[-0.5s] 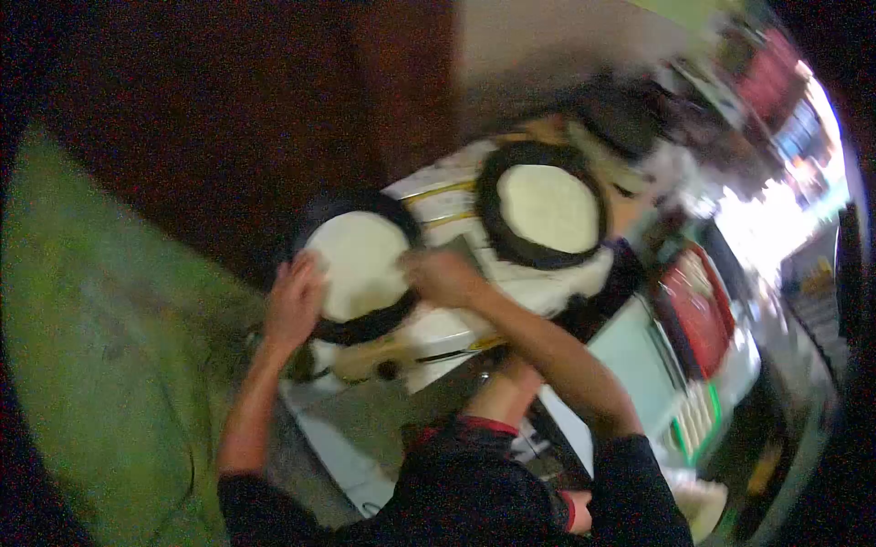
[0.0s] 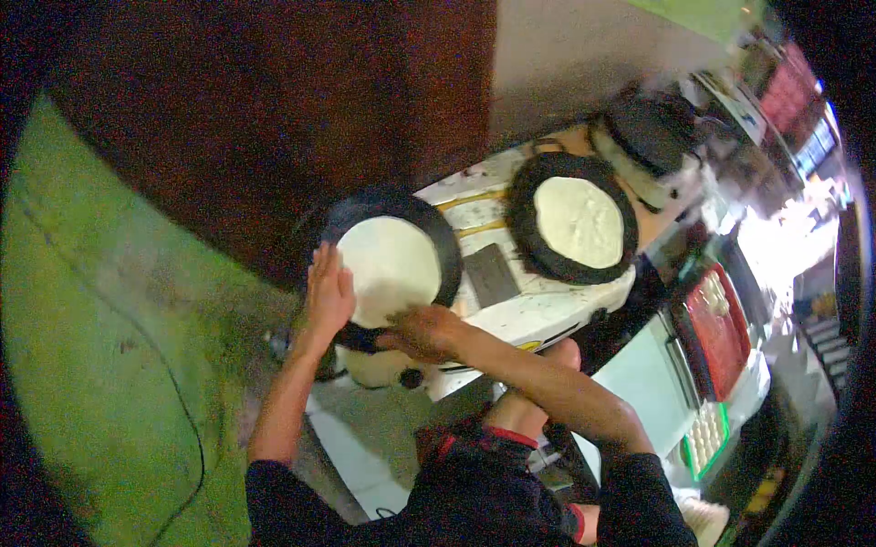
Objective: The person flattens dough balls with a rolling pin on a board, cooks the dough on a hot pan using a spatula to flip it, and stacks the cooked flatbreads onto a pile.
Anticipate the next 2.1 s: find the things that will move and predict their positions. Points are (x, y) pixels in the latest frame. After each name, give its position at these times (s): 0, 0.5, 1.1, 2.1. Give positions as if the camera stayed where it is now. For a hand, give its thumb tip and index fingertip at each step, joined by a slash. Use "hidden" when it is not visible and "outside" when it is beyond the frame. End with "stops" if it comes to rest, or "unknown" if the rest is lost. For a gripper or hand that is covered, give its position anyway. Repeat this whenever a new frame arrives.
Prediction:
round flattened dough sheet: (387, 271) (417, 301) (521, 323) (521, 323)
left hand: (353, 267)/(342, 242) (392, 299)/(377, 261) (679, 304)/(663, 281) (643, 354)/(649, 321)
right hand: (392, 340)/(382, 315) (524, 320)/(524, 308) (717, 409)/(720, 417) (703, 402)/(722, 400)

